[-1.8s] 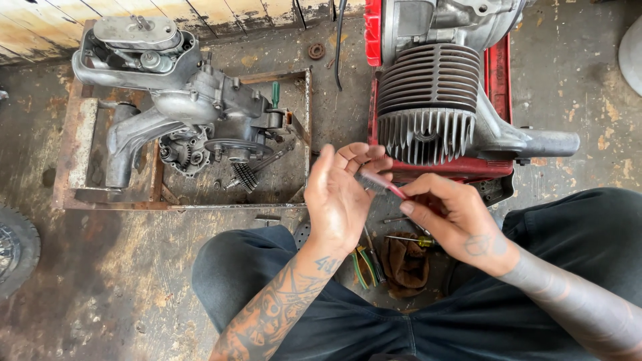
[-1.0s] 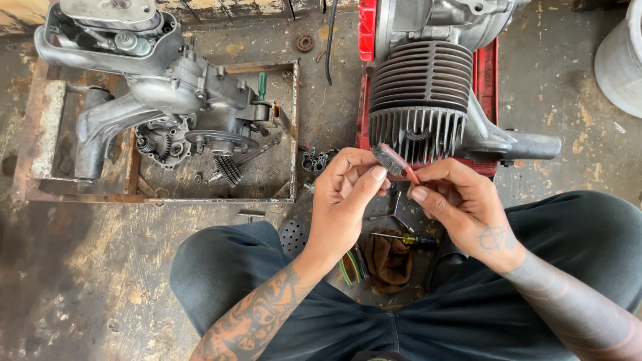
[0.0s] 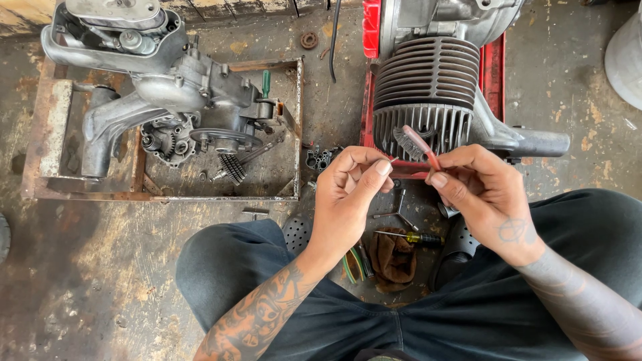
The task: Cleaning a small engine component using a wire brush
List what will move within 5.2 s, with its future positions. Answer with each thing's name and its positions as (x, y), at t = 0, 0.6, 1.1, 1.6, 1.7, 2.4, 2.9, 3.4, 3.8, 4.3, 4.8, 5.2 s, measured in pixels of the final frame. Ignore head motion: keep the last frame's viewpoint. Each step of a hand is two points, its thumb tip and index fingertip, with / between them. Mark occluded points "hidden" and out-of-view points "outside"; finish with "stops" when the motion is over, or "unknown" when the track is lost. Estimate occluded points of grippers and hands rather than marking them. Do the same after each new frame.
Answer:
red-handled small brush: (431, 159) (428, 166) (425, 168) (423, 171) (423, 171) (423, 169) (424, 169) (425, 170) (425, 170) (437, 167) (443, 164) (445, 164)
left hand: (383, 171)/(387, 162) (385, 169)/(387, 164) (382, 170)/(383, 167) (384, 174)/(378, 174) (384, 174)/(378, 175) (387, 174)/(385, 169) (386, 174)/(387, 166) (392, 180)/(379, 161) (392, 180)/(376, 159) (391, 179)/(371, 154) (388, 174)/(372, 155) (392, 180)/(392, 163)
right hand: (438, 184)/(435, 168) (431, 185)/(432, 173) (430, 185)/(434, 171) (425, 188)/(432, 172) (424, 188)/(431, 173) (425, 186)/(430, 171) (426, 185)/(433, 172) (427, 186)/(431, 171) (428, 186)/(433, 172) (439, 186)/(441, 172) (445, 181)/(450, 168) (447, 181)/(452, 167)

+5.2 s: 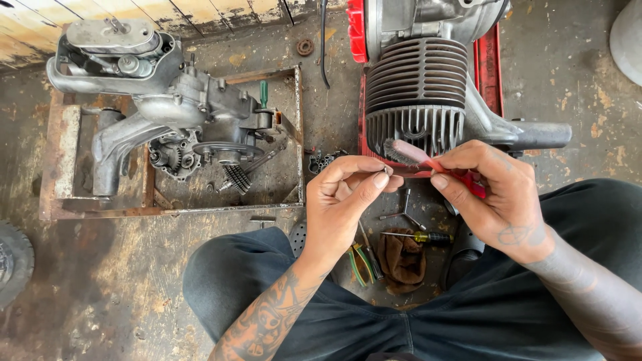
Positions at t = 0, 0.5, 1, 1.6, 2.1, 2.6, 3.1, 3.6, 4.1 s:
red-handled small brush: (434, 165) (422, 175) (421, 173) (439, 163) (421, 169) (430, 165) stops
left hand: (380, 185)/(379, 168) (378, 179)/(375, 163) (378, 182)/(370, 163) (382, 185)/(361, 169) (379, 182)/(359, 166) (375, 181)/(360, 168) (374, 177)/(356, 174) (375, 178)/(355, 179) (375, 176)/(356, 181)
right hand: (438, 183)/(441, 168) (431, 191)/(429, 173) (433, 186)/(429, 170) (443, 176)/(445, 160) (434, 181)/(429, 164) (440, 177)/(438, 159) (438, 172)/(435, 156) (446, 172)/(442, 154) (446, 167)/(442, 150)

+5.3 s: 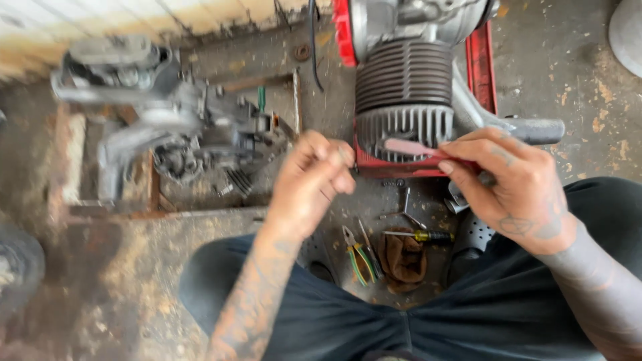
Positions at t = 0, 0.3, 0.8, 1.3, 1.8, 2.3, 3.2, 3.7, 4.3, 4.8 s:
red-handled small brush: (438, 153) (454, 176) (430, 201) (469, 222) (482, 242) (484, 238) (490, 230) (492, 229) (488, 231) (479, 210)
left hand: (338, 161)/(322, 159) (269, 161)/(273, 155) (294, 180)/(298, 176) (324, 206)/(321, 202) (328, 195)/(328, 193) (329, 189)/(330, 197) (342, 223)/(336, 218) (358, 221)/(351, 225) (361, 209)/(358, 218) (361, 200)/(361, 199)
right hand: (450, 166)/(447, 148) (456, 186)/(457, 168) (437, 210)/(435, 193) (476, 229)/(475, 216) (495, 256)/(488, 239) (498, 252)/(493, 233) (506, 243)/(499, 224) (505, 241)/(501, 223) (498, 241)/(494, 224) (492, 221)/(488, 204)

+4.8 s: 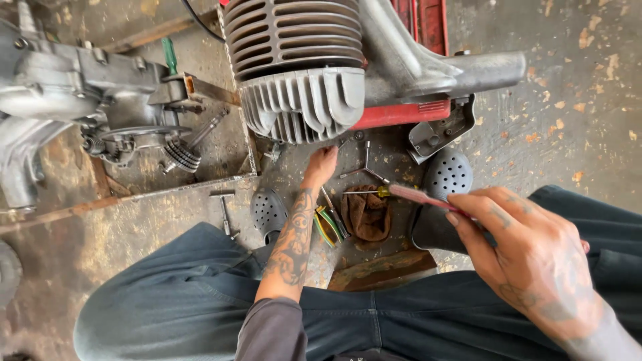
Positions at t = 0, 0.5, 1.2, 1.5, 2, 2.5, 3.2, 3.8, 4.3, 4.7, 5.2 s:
red-handled small brush: (444, 206) (474, 185) (384, 212) (368, 123) (362, 133) (330, 193) (363, 133) (330, 181) (358, 129) (350, 137) (355, 162)
metal rod with coil spring: (339, 144) (407, 201) (256, 237) (259, 204) (263, 192) (260, 191) (270, 201) (264, 202) (260, 196) (279, 195) (274, 203)
left hand: (336, 156)/(336, 154) (392, 201)/(382, 219) (245, 250)/(254, 267) (245, 214)/(248, 237) (251, 201)/(249, 228) (244, 200)/(240, 228) (257, 211)/(253, 239) (251, 206)/(244, 237) (245, 205)/(236, 231) (264, 209)/(271, 239) (272, 225)/(273, 242)
right hand: (460, 219)/(455, 199) (480, 202)/(479, 181) (383, 218)/(374, 217) (374, 138)/(366, 130) (370, 141)/(362, 135) (333, 193)/(326, 186) (369, 145)/(359, 136) (341, 180)/(330, 176) (359, 139)/(357, 127) (354, 147)/(350, 136) (372, 172)/(360, 153)

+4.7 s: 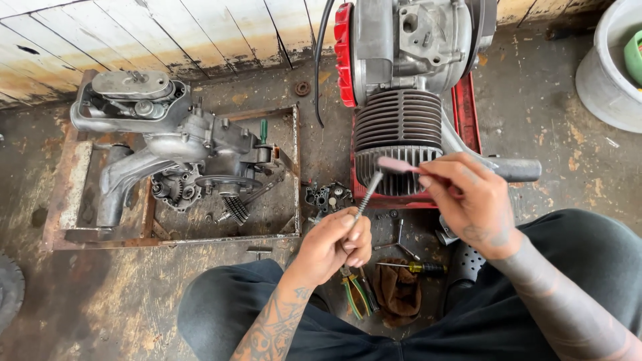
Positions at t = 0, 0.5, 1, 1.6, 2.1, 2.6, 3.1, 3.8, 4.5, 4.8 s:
red-handled small brush: (421, 171) (425, 183) (410, 200) (423, 182) (409, 194) (417, 183) (400, 201) stops
left hand: (349, 217)/(350, 239) (359, 223)/(355, 237) (362, 225)/(357, 233) (361, 226)/(355, 238) (359, 219)/(356, 240) (359, 221)/(357, 242) (358, 219)/(355, 240) (355, 216)/(355, 239) (357, 219)/(355, 240) (359, 219)/(355, 238)
right hand: (422, 178)/(422, 170) (433, 192)/(431, 177) (417, 201)/(414, 190) (431, 187)/(428, 174) (414, 195)/(409, 189) (423, 188)/(420, 180) (407, 205)/(401, 201) (407, 207)/(401, 203) (410, 200)/(402, 198) (406, 203)/(403, 196)

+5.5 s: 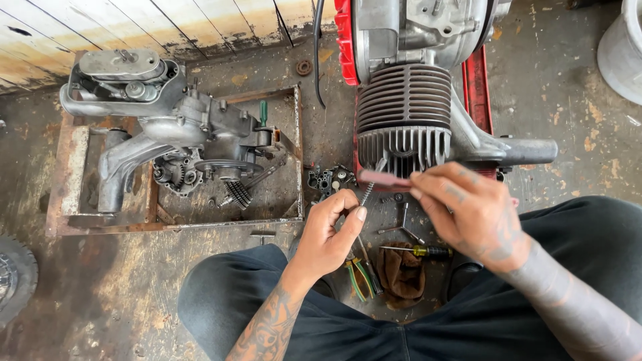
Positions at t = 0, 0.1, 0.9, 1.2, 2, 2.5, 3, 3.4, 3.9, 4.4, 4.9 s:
red-handled small brush: (409, 183) (424, 165) (416, 179) (421, 172) (408, 188) (425, 167) (411, 186) (420, 175) stops
left hand: (364, 214)/(353, 225) (364, 215)/(353, 226) (365, 216)/(355, 227) (366, 216)/(356, 225) (364, 214)/(353, 222) (363, 215)/(353, 221) (363, 216)/(354, 218) (363, 215)/(354, 219) (365, 217)/(355, 219) (363, 214)/(355, 217) (350, 206)/(352, 215)
right hand: (419, 192)/(416, 177) (433, 172)/(431, 159) (425, 187)/(422, 175) (429, 181)/(428, 168) (418, 200)/(413, 184) (434, 179)/(432, 167) (421, 196)/(415, 184) (430, 186)/(426, 175) stops

